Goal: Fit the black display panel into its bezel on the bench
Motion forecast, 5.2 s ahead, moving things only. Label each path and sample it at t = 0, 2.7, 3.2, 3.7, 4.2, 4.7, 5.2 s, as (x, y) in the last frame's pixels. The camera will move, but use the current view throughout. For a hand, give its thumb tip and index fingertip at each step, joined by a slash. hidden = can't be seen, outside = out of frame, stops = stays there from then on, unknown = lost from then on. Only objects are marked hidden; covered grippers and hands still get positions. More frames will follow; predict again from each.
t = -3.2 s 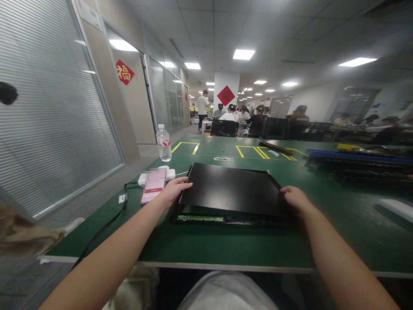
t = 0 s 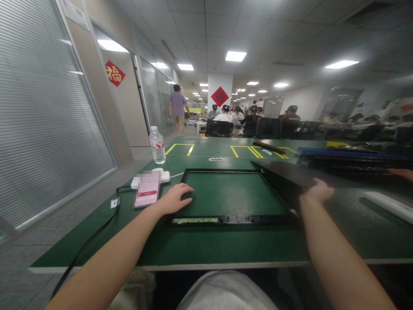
black display panel: (294, 175) hidden (241, 174) (219, 176) (221, 178) (222, 181) (225, 183)
left hand: (192, 199)/(195, 194) (188, 180)/(188, 175) (185, 181)/(187, 172) (171, 172)/(175, 163) (179, 181)/(178, 171) (182, 183)/(179, 173) (186, 186)/(182, 177)

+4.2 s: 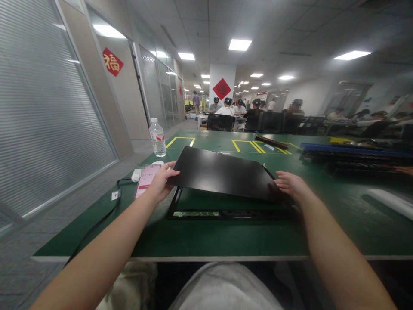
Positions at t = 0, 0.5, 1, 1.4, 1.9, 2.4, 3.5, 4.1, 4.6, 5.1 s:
black display panel: (223, 172) (224, 175) (227, 177) (227, 178) (227, 179) (228, 180) (227, 182) (227, 182) (228, 186) (228, 186)
left hand: (180, 174)/(179, 164) (183, 176)/(180, 167) (187, 179)/(183, 170) (187, 180)/(184, 171) (187, 182)/(184, 172) (190, 182)/(185, 175) (190, 183)/(187, 175) (191, 183)/(190, 178) (188, 185)/(186, 183) (186, 186)/(187, 186)
right hand: (278, 178)/(275, 174) (280, 178)/(278, 178) (281, 179)/(280, 180) (280, 179)/(279, 181) (280, 180)/(279, 183) (280, 182)/(278, 182) (281, 191)/(273, 185) stops

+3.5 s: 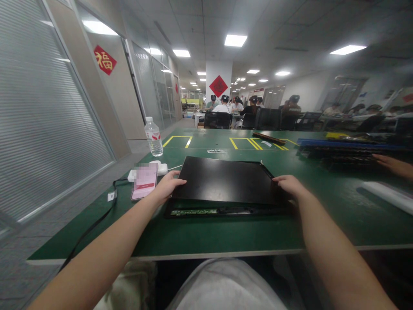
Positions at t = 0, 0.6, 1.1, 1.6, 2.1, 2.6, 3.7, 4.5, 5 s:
left hand: (187, 182)/(184, 173) (188, 182)/(187, 177) (186, 184)/(184, 181) (183, 185)/(184, 185) (183, 185)/(184, 185) (188, 190)/(190, 179) (183, 208)/(196, 191) (175, 187)/(188, 182) (176, 186)/(187, 182)

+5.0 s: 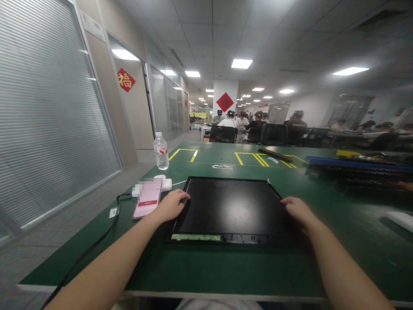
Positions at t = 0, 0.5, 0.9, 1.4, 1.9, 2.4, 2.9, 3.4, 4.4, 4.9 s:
left hand: (179, 204)/(190, 200) (179, 205)/(191, 200) (183, 202)/(190, 194) (191, 197)/(192, 190) (191, 199)/(191, 192) (191, 199)/(191, 193) (191, 198)/(190, 194) (191, 198)/(190, 193) (189, 188)/(186, 179) (196, 195)/(195, 187)
right hand: (287, 209)/(279, 204) (287, 209)/(278, 204) (285, 209)/(278, 203) (283, 199)/(278, 199) (280, 205)/(275, 196) stops

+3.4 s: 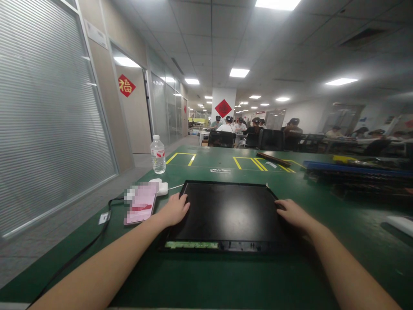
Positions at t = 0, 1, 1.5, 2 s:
left hand: (188, 203)/(187, 198) (186, 193)/(183, 183) (193, 199)/(192, 192) (192, 197)/(190, 200)

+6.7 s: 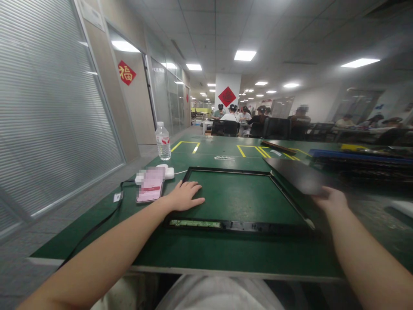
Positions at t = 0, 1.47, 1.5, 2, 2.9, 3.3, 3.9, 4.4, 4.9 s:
black display panel: (297, 176) (283, 168) (280, 168) (253, 176) (231, 181) (225, 180) (225, 180) (227, 184) (229, 187)
left hand: (205, 200)/(204, 189) (194, 185)/(196, 178) (193, 182)/(195, 176) (195, 172)/(195, 171) (188, 171)/(190, 165) (184, 169)/(186, 161) (182, 168)/(183, 160) (187, 174)/(187, 170) (190, 180)/(190, 179)
right hand: (320, 189)/(323, 183) (316, 175)/(320, 173) (315, 175)/(320, 174) (309, 174)/(312, 171) (282, 190)/(277, 190) (283, 189)/(277, 186) (287, 184)/(282, 179) (286, 185)/(284, 184) (286, 184)/(285, 185)

